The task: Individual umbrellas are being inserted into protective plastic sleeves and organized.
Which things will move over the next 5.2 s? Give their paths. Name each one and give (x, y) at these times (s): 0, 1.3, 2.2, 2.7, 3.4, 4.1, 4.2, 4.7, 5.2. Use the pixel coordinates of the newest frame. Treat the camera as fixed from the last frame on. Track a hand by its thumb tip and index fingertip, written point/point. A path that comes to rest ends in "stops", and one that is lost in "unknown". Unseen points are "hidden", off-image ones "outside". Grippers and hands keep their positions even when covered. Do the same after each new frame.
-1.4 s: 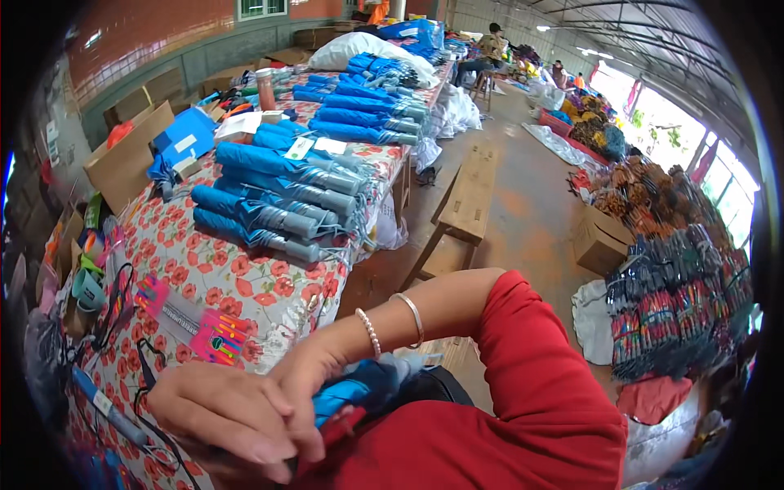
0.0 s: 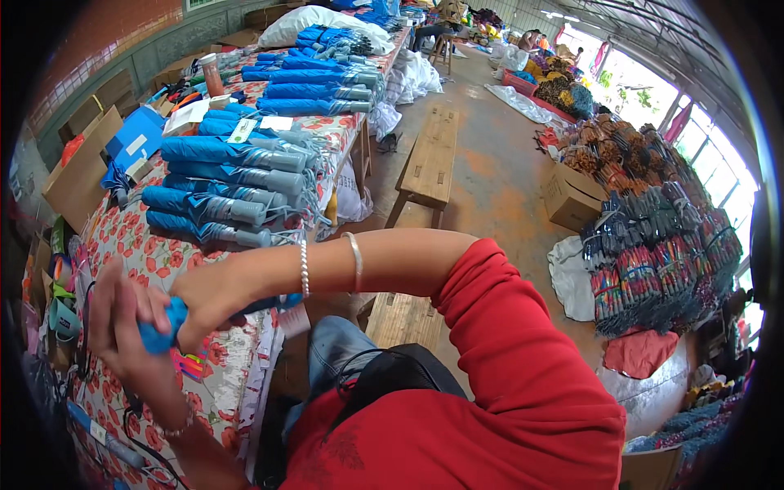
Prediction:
blue folded umbrella: (220, 309) (258, 339) (264, 318) (263, 314) (255, 318) (273, 310) (273, 311) (258, 311) (234, 317)
clear plastic sleeve with pink print: (184, 360) (154, 329) (155, 326) (149, 326) (145, 331) (151, 327) (150, 327) (135, 324) (142, 322)
left hand: (120, 290)/(123, 256) (200, 350)/(197, 351) (185, 349)/(183, 350) (184, 352)/(186, 349) (192, 353)/(190, 352) (173, 346)/(169, 342) (165, 346)/(162, 342) (146, 342)/(155, 338) (170, 332)/(171, 324)
right hand: (190, 357)/(208, 337) (256, 368)/(210, 345) (238, 365)/(210, 349) (230, 366)/(218, 350) (211, 361)/(209, 346) (219, 352)/(224, 338) (219, 353)/(224, 339) (206, 347)/(211, 333) (204, 347)/(220, 329)

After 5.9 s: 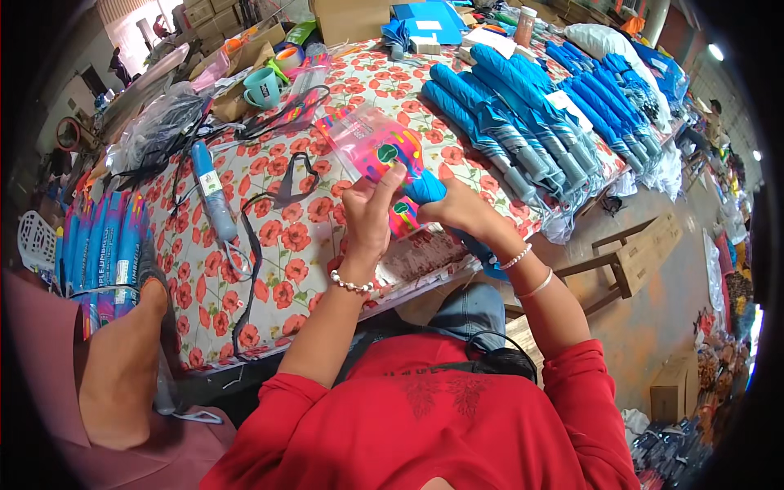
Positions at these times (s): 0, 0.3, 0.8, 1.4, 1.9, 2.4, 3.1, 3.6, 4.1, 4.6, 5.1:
blue folded umbrella: (451, 218) (451, 207) (390, 173) (404, 197) (384, 207) (381, 211) (371, 203) (340, 190) (374, 151) (324, 134) (314, 162)
clear plastic sleeve with pink print: (371, 147) (380, 157) (274, 132) (306, 137) (306, 148) (302, 149) (324, 148) (242, 131) (354, 128) (319, 125) (314, 162)
left hand: (398, 163)/(406, 170) (415, 180)/(425, 177) (278, 114)/(296, 113) (324, 119)/(341, 119) (315, 152)/(336, 143) (308, 159)/(326, 142) (358, 173)/(380, 147) (260, 143)/(292, 113) (330, 202)/(409, 147) (301, 50)/(318, 42) (351, 179)/(334, 150)
right hand: (421, 214)/(431, 215) (417, 203)/(426, 200) (470, 227)/(463, 166) (435, 256)/(396, 225) (399, 217)/(401, 183) (399, 217)/(402, 190) (383, 223)/(400, 177) (455, 281)/(452, 228) (461, 283)/(452, 257) (379, 253)/(395, 185) (355, 254)/(345, 205)

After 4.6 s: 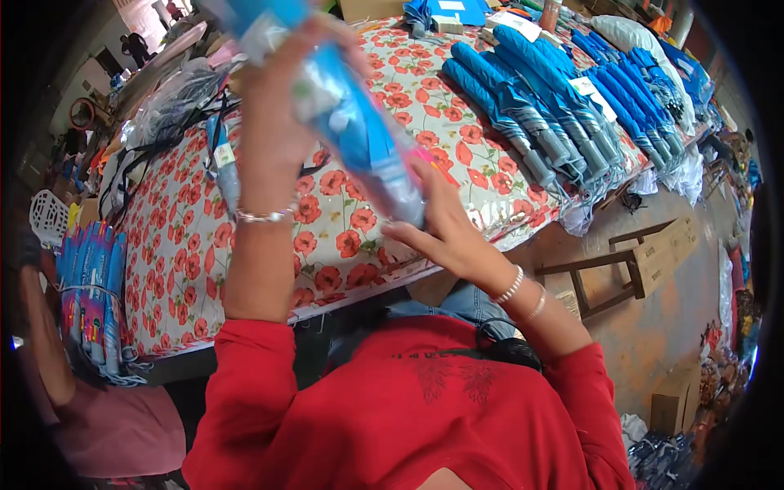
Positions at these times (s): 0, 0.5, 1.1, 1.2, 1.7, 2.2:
blue folded umbrella: (331, 104) (323, 135) (157, 194) (176, 200) (190, 200) (184, 206)
clear plastic sleeve with pink print: (325, 96) (323, 135) (157, 194) (176, 200) (190, 200) (184, 206)
left hand: (302, 18)/(324, 11) (358, 151)/(342, 121) (158, 159)/(153, 166) (181, 169)/(171, 177) (231, 144)/(211, 143) (232, 134)/(194, 123)
right hand: (387, 231)/(406, 160) (364, 230)/(356, 180) (412, 260)/(387, 226) (415, 260)/(393, 231) (410, 266)/(396, 234) (407, 265)/(395, 236)

